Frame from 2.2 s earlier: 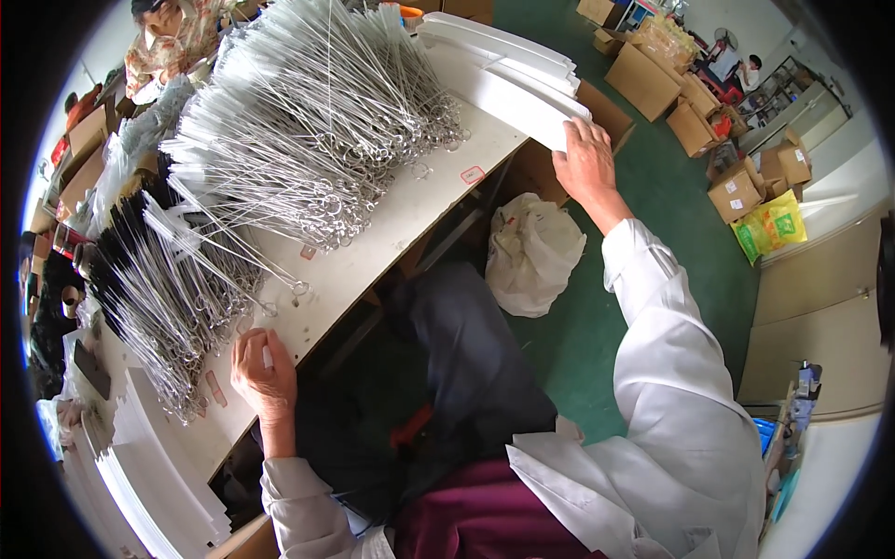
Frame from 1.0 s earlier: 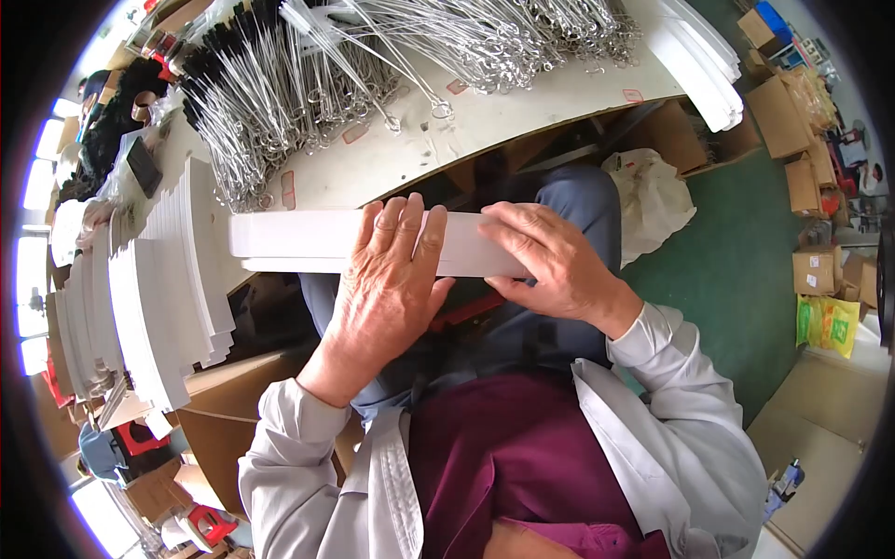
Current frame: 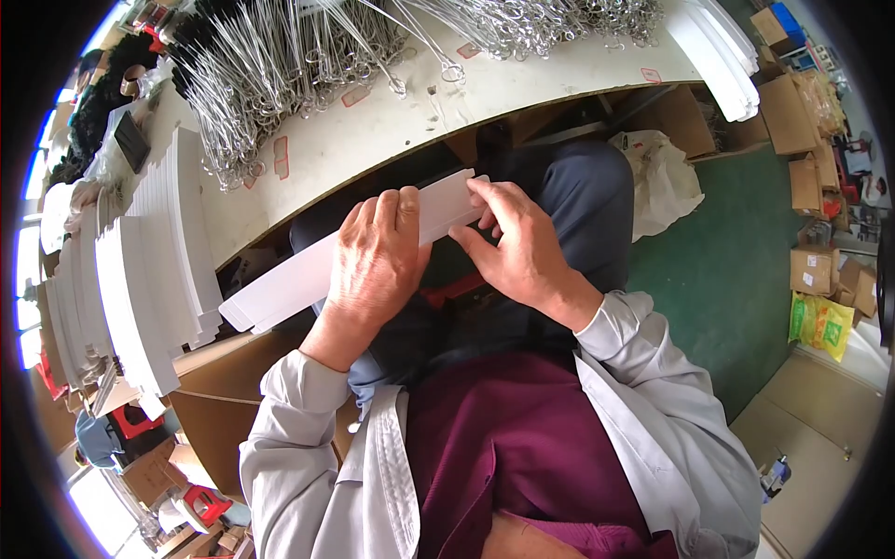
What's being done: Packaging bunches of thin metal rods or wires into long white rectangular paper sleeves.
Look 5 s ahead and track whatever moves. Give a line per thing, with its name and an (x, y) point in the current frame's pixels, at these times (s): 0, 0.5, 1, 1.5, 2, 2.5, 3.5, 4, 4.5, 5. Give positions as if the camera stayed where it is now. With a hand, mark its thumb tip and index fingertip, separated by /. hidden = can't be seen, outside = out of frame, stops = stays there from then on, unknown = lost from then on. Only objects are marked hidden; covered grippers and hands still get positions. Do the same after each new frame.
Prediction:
long white paper sleeve: (357, 254) (355, 265) (359, 263) (359, 262) (363, 270) (386, 263) (389, 266) (389, 255) (400, 234) (366, 177)
left hand: (418, 238)/(413, 187) (422, 257)/(416, 198) (425, 260)/(424, 202) (424, 257)/(422, 204) (427, 260)/(422, 206) (408, 283)/(402, 227) (407, 290)/(388, 238) (401, 286)/(387, 227) (360, 285)/(339, 228) (308, 223)/(297, 183)
right hand: (461, 228)/(471, 184) (455, 221)/(460, 207) (457, 220)/(458, 220) (457, 220)/(450, 219) (455, 254)/(435, 196) (468, 272)/(457, 214) (452, 278)/(445, 225) (453, 260)/(442, 213) (471, 235)/(459, 185) (438, 180)/(418, 139)

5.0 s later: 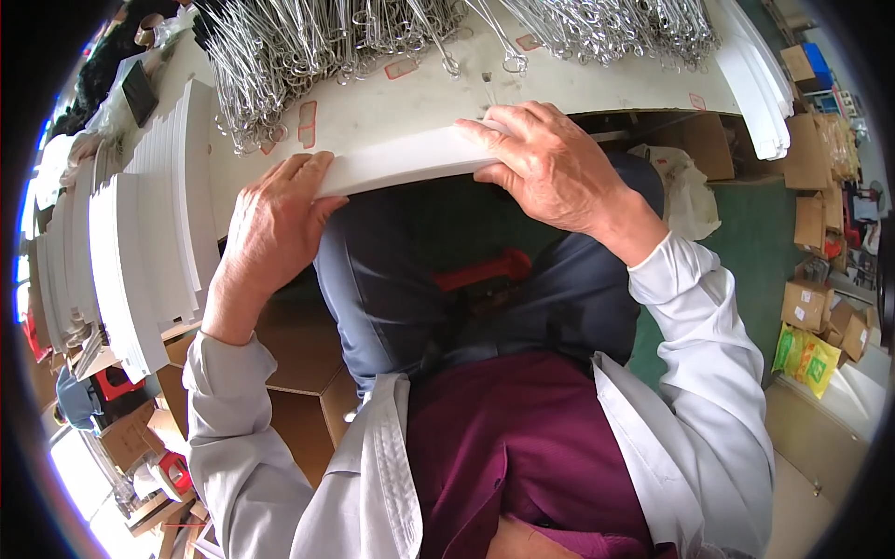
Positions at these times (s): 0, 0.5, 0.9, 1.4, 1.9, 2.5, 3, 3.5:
long white paper sleeve: (406, 158) (380, 132) (377, 117) (380, 133) (386, 131) (409, 154) (405, 274) (422, 271)
left hand: (333, 200)/(325, 154) (318, 166)/(311, 121) (323, 153)/(310, 113) (349, 181)/(317, 130) (403, 165)/(386, 104) (321, 216)/(309, 171) (438, 270)/(417, 221) (446, 281)/(419, 235)
right hand: (482, 172)/(468, 127) (450, 135)/(426, 95) (444, 116)/(422, 84) (439, 160)/(432, 97) (442, 147)/(429, 92) (511, 135)/(497, 97) (470, 223)/(453, 189) (493, 225)/(500, 192)

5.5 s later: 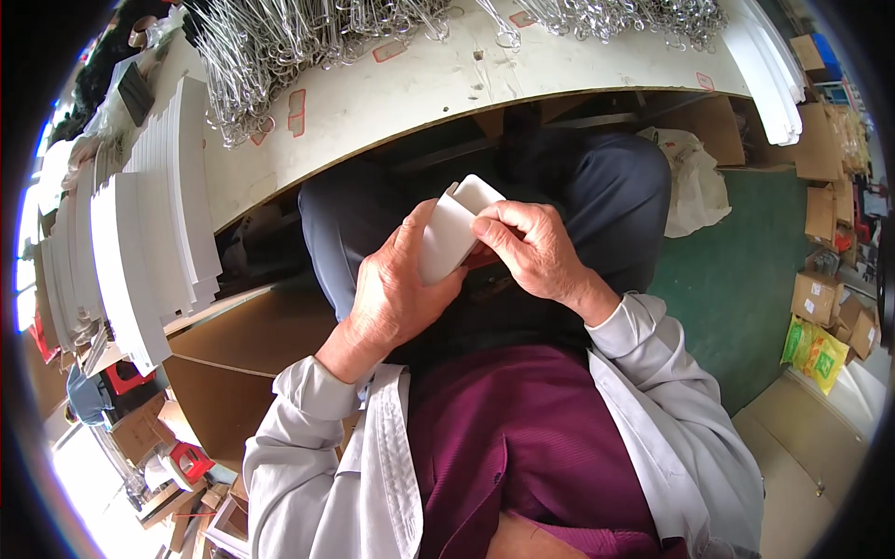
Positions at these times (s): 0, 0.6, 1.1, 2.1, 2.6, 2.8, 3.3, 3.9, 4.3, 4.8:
long white paper sleeve: (427, 259) (429, 257) (430, 256) (432, 268) (442, 280) (442, 281) (439, 280) (441, 284) stops
right hand: (474, 224)/(470, 231) (473, 221)/(469, 225) (475, 222)/(469, 215) (466, 246)/(467, 228) (470, 248)/(471, 220) (470, 248)/(471, 226) (464, 244)/(465, 244) (458, 248)/(467, 250) stops

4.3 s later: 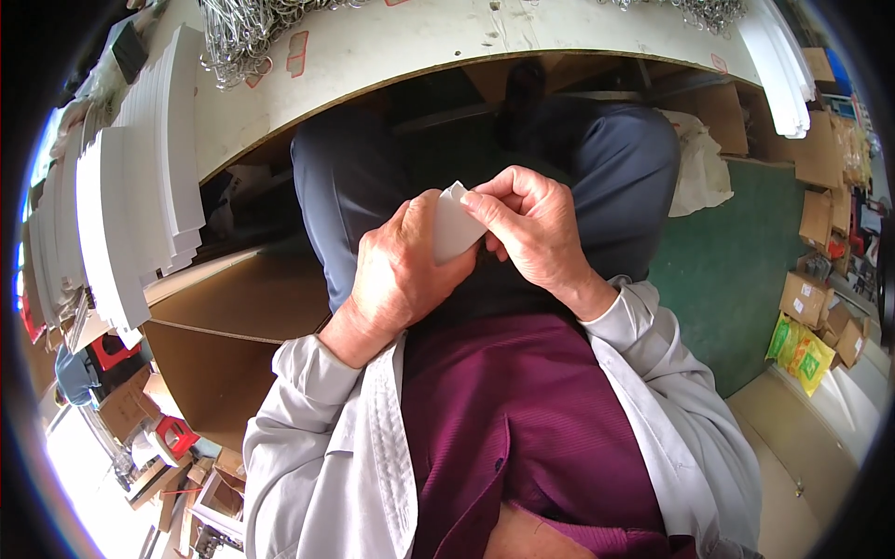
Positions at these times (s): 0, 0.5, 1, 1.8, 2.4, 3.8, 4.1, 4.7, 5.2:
long white paper sleeve: (445, 238) (444, 239) (443, 239) (435, 236) (429, 237) (416, 248) (280, 204) (146, 190) (144, 197)
left hand: (462, 245)/(441, 194) (462, 246)/(440, 195) (464, 248)/(438, 192) (458, 240)/(431, 187) (457, 237)/(429, 187) (417, 276)/(403, 254) (289, 245)/(284, 228) (138, 158)/(140, 159) (138, 175)/(126, 186)
right hand: (467, 197)/(474, 204) (466, 196)/(473, 207) (462, 197)/(473, 209) (453, 222)/(448, 194) (447, 232)/(442, 184) (496, 157)/(484, 121) (472, 156)/(458, 141) (475, 170)/(466, 170) (469, 179)/(462, 178)

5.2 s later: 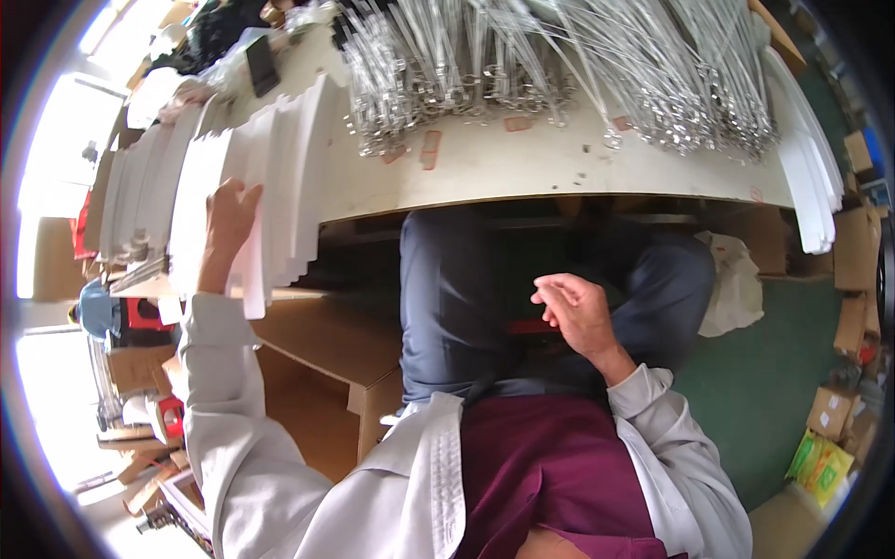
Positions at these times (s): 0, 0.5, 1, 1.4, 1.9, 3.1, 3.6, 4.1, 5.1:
bunch of white-bristled wire brushes: hidden (521, 55) (521, 55) (518, 48) (519, 48) (638, 126) (668, 149) (670, 168) (667, 155)
left hand: (256, 187)/(239, 190) (428, 149)/(416, 140) (554, 136)/(543, 127) (561, 124)/(563, 135) (562, 111)/(565, 122) (540, 200)/(569, 213) (537, 213)/(569, 213) (528, 201)/(553, 220) (550, 220)/(556, 244)
right hand: (542, 287)/(537, 285) (550, 296)/(546, 292) (638, 156)/(641, 148) (593, 128)/(611, 112) (594, 125)/(610, 102) (619, 108)/(591, 133) (657, 125)/(624, 136) (666, 145)/(631, 150) (659, 143)/(618, 156)

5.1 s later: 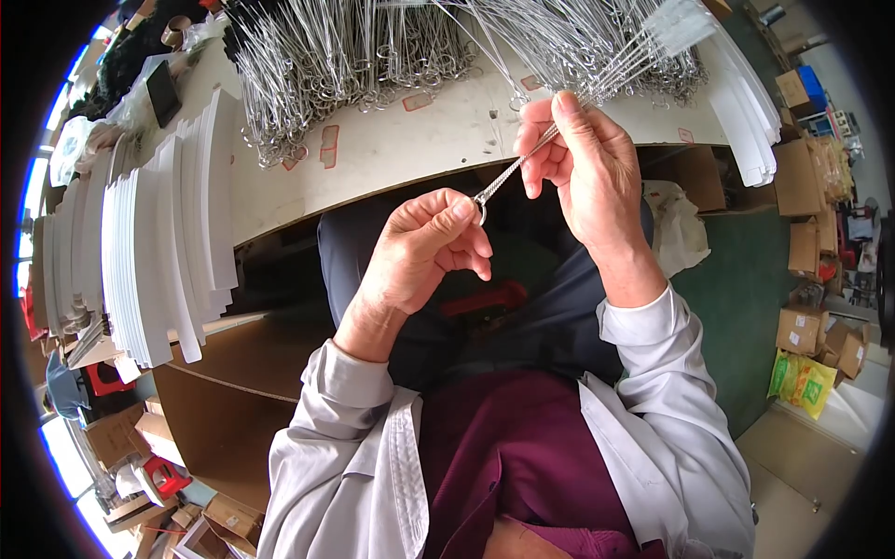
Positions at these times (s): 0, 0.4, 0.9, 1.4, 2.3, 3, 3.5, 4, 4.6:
bunch of white-bristled wire brushes: (580, 106) (582, 104) (573, 97) (561, 93) (576, 91) (573, 99) (554, 86) (501, 69) (488, 74)
bunch of black-bristled wire brushes: hidden hidden hidden hidden (331, 36) (323, 23) outside outside (170, 77)
left hand: (461, 197)/(472, 221) (482, 223)/(492, 221) (501, 226)/(514, 224) (510, 224)/(516, 235) (365, 103)/(355, 97) (342, 90)/(338, 87) (252, 55)/(261, 51) (158, 29)/(176, 18) unknown
right hand: (569, 95)/(525, 117) (563, 109)/(525, 125) (549, 116)/(515, 140) (546, 107)/(499, 118) (575, 113)/(541, 119) (572, 125)/(540, 134) (555, 114)/(521, 127) (508, 90)/(477, 110) (493, 103)/(464, 125)

